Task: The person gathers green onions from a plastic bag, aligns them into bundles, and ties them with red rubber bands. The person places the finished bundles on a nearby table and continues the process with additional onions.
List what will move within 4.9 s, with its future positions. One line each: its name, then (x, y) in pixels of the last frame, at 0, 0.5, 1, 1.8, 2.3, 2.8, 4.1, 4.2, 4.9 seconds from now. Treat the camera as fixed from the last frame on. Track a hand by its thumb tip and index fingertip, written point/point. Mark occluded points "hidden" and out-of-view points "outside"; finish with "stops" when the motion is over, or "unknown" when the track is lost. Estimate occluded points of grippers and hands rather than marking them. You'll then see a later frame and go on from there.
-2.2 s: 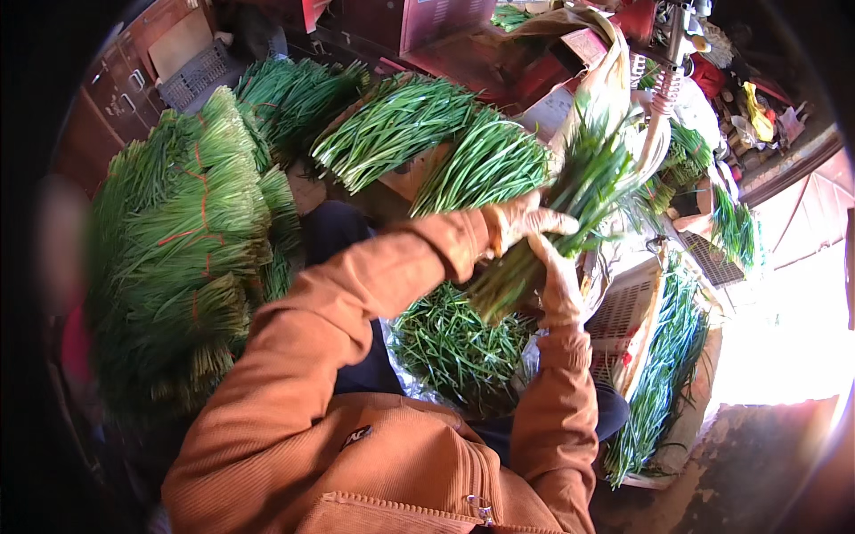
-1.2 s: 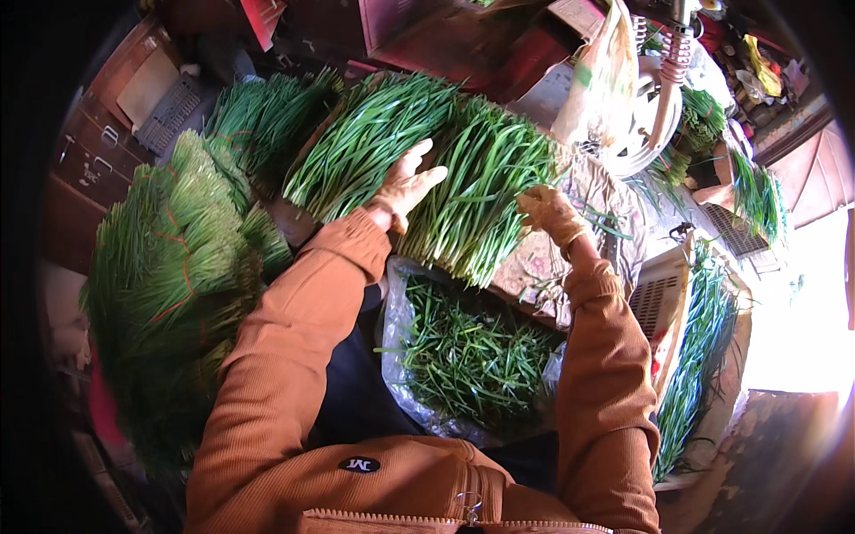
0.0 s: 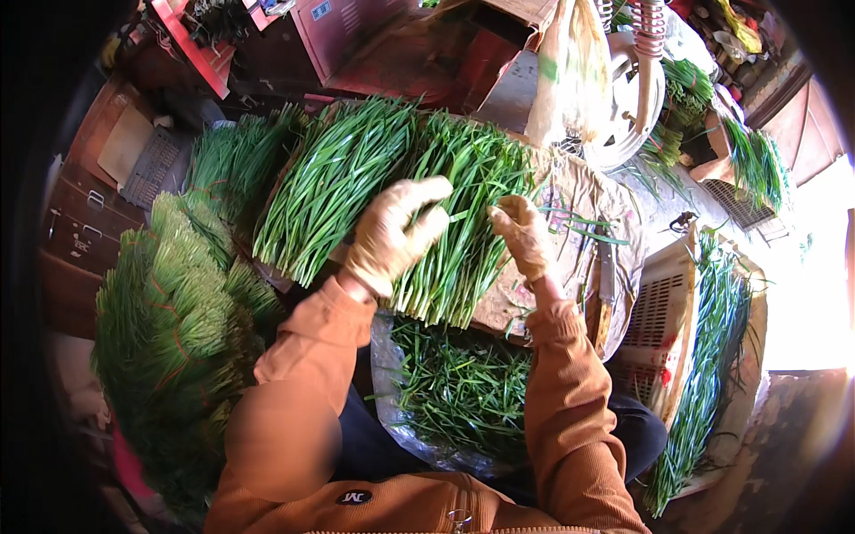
clear plastic bag of green leaves: (454, 390) (454, 390) (454, 390) (454, 390) (454, 390) (454, 390) (456, 394) (457, 392) (473, 432)
left hand: (447, 223)/(443, 182) (454, 276)/(429, 193) (428, 263)/(375, 186) (443, 285)/(394, 212) (456, 278)/(414, 202) (434, 244)/(389, 182) (411, 436)/(417, 430) (403, 435)/(401, 433) (527, 528)/(541, 522)
right hand: (494, 212)/(501, 203) (588, 216)/(583, 210) (487, 272)/(484, 249) (620, 106)/(603, 98) (510, 206)/(510, 192) (588, 266)/(576, 263) (513, 350)/(511, 336) (510, 348)/(507, 327) (525, 408)/(530, 396)

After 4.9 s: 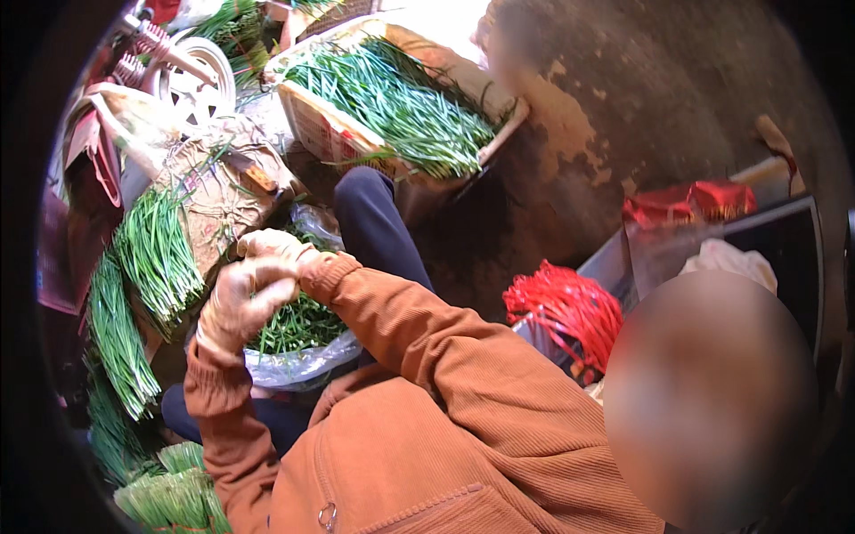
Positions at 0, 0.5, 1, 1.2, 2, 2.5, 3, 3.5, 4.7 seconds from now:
red plastic tie: hidden hidden (530, 313) (526, 305) (208, 323) (221, 317) (223, 323) (220, 325) (197, 303)
left hand: (292, 290)/(300, 277) (507, 327)/(517, 314) (523, 322)/(524, 315) (519, 313)/(518, 307) (197, 303)/(196, 303) (209, 331)/(210, 321) (221, 332)/(220, 327) (215, 337)/(190, 328) (172, 349)/(175, 342)
right hand: (248, 262)/(248, 256) (293, 333)/(293, 325) (275, 339)/(274, 330) (273, 336)/(272, 329) (231, 314)/(226, 303) (224, 302)/(219, 300) (224, 321)/(216, 311) (221, 326)/(213, 316) (217, 267)/(208, 274)

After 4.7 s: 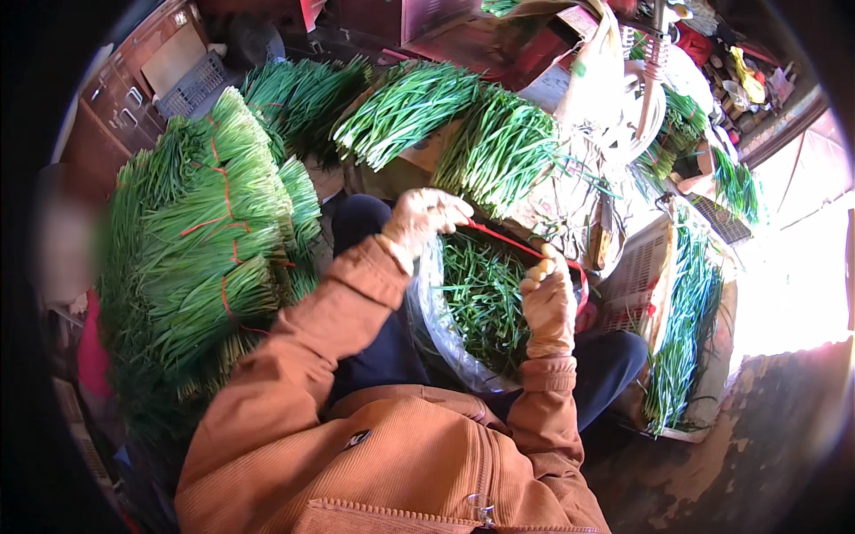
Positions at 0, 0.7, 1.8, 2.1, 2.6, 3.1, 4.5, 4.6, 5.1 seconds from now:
bunch of green onions: (498, 150) (498, 150) (499, 181) (492, 185) (492, 185) (492, 185) (490, 166) (497, 167) (500, 165)
red plastic tie: (514, 242) (486, 231) hidden hidden (426, 183) (513, 216) (474, 184) (474, 177) (469, 162)
left hand: (459, 213)/(464, 214) (415, 178)/(410, 177) (438, 198)/(438, 196) (424, 193)/(428, 194) (420, 172)/(422, 172) (435, 189)/(434, 191) (458, 189)/(450, 166) (469, 190)/(459, 167) (468, 182)/(465, 169)
right hand: (555, 261)/(541, 247) (506, 239)/(499, 241) (494, 247)/(489, 235) (508, 244)/(507, 249) (514, 240)/(505, 240) (508, 224)/(510, 220) (472, 188)/(475, 186) (475, 182)/(480, 178) (470, 169)/(472, 172)

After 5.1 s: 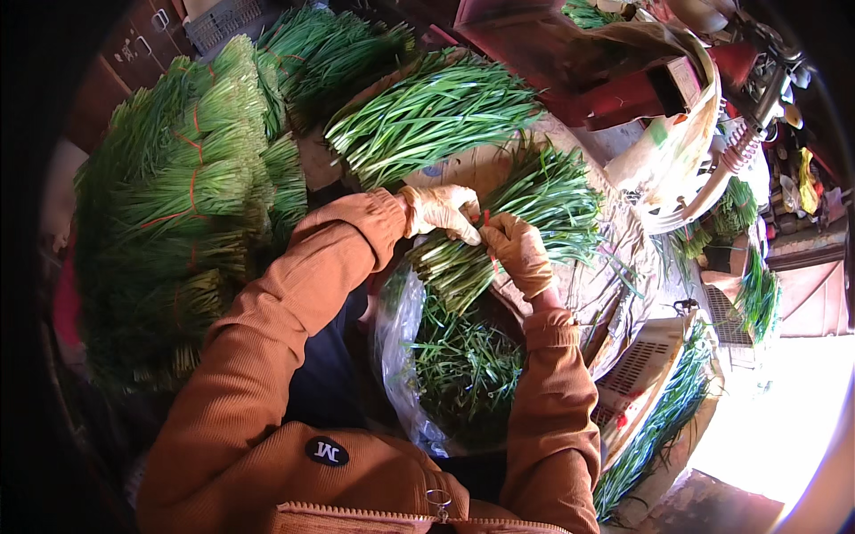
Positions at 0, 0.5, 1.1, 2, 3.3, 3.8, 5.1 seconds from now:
bunch of green onions: (524, 220) (523, 215) (520, 217) (522, 218) (523, 219) (524, 221) (521, 241)
red plastic tie: (485, 219) (472, 219) (470, 217) (465, 214) (474, 223) (487, 245) (470, 324)
left hand: (475, 246)/(478, 224) (472, 244)/(473, 225) (452, 220)/(459, 214) (465, 216)/(458, 197) (467, 223)/(473, 216) (479, 217)/(481, 212) (463, 287)/(462, 284)
right hand: (482, 231)/(485, 233) (471, 222)/(473, 220) (473, 227)/(481, 228) (471, 227)/(482, 226) (472, 227)/(484, 228) (498, 249)/(501, 240) (498, 311)/(506, 284)

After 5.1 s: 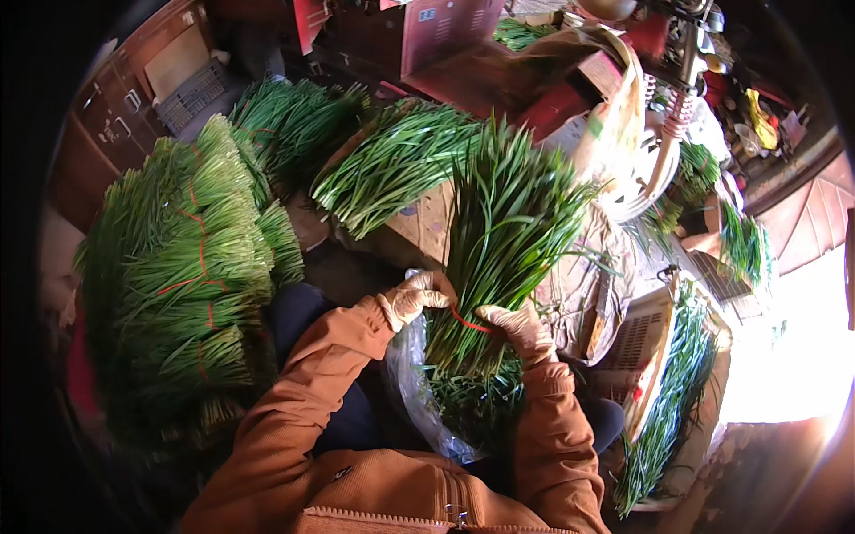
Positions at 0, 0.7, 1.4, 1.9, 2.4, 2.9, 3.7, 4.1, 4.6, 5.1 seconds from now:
bunch of green onions: (497, 247) (534, 163) (523, 246) (528, 232) (546, 245) (536, 239) (532, 236) (532, 239) (530, 244) (532, 246)
red plastic tie: (468, 322) (505, 255) (493, 248) (486, 239) (510, 268) (506, 230) (488, 212) (487, 210) (497, 236) (491, 264)
left hand: (454, 292)/(454, 291) (471, 240)/(478, 234) (485, 214)/(485, 203) (464, 210)/(464, 198) (491, 226)/(493, 226) (489, 226)/(496, 221) (464, 276)/(471, 207) (455, 259)/(470, 207) (468, 256)/(480, 201) (464, 257)/(490, 202)
right hand: (488, 303)/(490, 282) (510, 250)/(509, 237) (503, 266)/(486, 265) (465, 286)/(455, 297) (485, 249)/(482, 230) (491, 241)/(481, 249) (488, 226)/(476, 230) (488, 228)/(476, 239) (478, 265)/(467, 273) (474, 275)/(463, 287)

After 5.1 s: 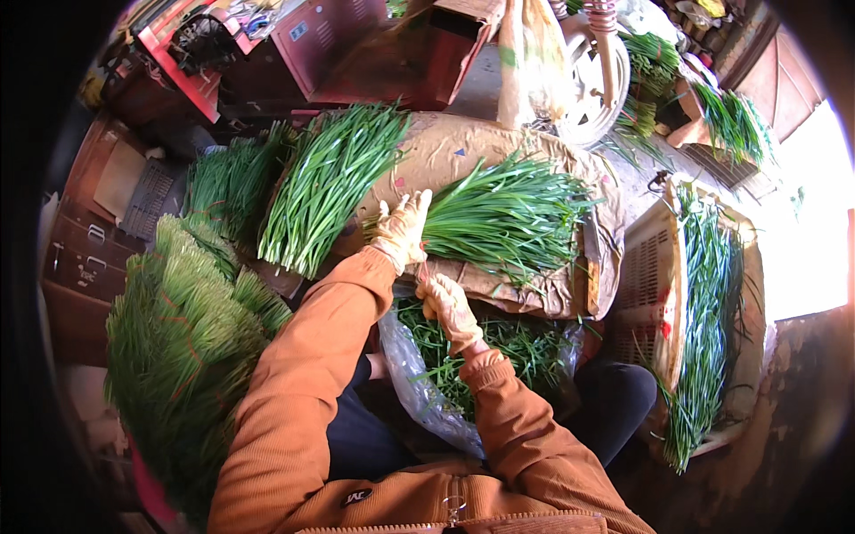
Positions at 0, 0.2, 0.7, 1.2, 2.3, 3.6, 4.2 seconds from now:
bunch of green onions: (489, 218) (488, 215) (491, 213) (466, 225) (452, 254) (513, 419) (520, 407)
red plastic tie: (423, 270) (422, 272) (422, 267) (422, 267) hidden (525, 391) (505, 416)
left hand: (423, 257)/(425, 190) (421, 256)/(424, 190) (425, 258)/(426, 188) (435, 298)/(415, 262) (470, 301)/(422, 159) (528, 377)/(518, 303) (513, 416)/(525, 340)
right hand: (428, 278)/(423, 294) (429, 288)/(425, 302) (506, 268)/(515, 256) (576, 237)/(566, 234) (486, 282)/(504, 144) (497, 326)/(514, 283) (599, 299)/(586, 293)

